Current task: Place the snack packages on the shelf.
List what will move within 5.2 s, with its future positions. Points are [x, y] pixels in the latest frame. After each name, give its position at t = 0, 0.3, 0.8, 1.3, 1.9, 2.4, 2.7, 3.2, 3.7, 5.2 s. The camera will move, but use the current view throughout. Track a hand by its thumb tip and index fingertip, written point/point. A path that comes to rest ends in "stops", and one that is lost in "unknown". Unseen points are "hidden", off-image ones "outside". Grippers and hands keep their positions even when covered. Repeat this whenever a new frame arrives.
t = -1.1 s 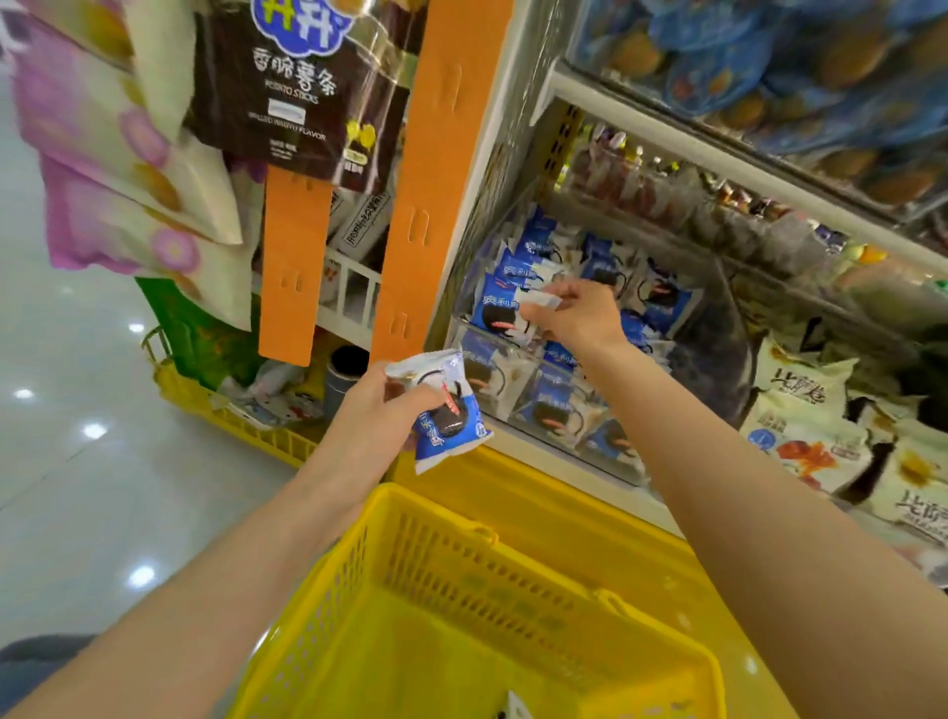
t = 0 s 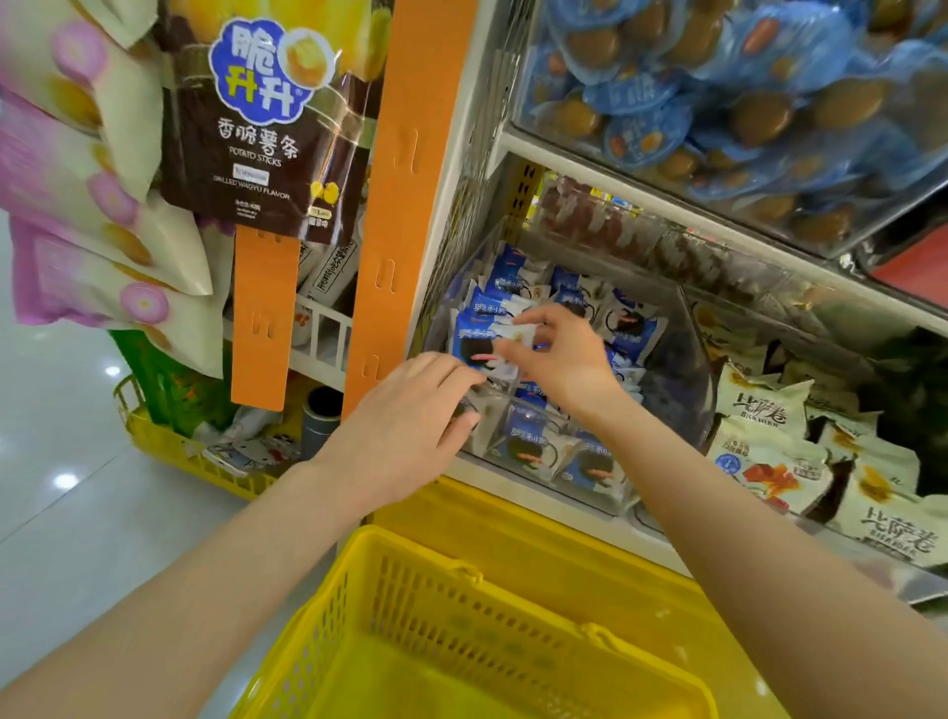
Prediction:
blue and white Oreo snack pack: hidden hidden outside outside [417, 706] [402, 696] [425, 682] [499, 577] [510, 378] [518, 292]
blue and white Oreo snack pack: hidden hidden outside outside outside outside outside [578, 625] [577, 319] [569, 326]
left hand: [481, 402]/[495, 362] [485, 404]/[499, 360] [345, 568]/[339, 536] [319, 598]/[311, 604] [420, 717]/[410, 695] [404, 703]/[395, 679] [428, 681]/[416, 665] [497, 561]/[482, 538] [511, 391]/[484, 360] [517, 336]/[521, 320]
right hand: [494, 336]/[511, 325] [483, 347]/[490, 334] [488, 625]/[483, 603] outside [446, 690]/[447, 680] outside outside [545, 610]/[538, 589] [567, 313]/[594, 306] [574, 328]/[592, 323]

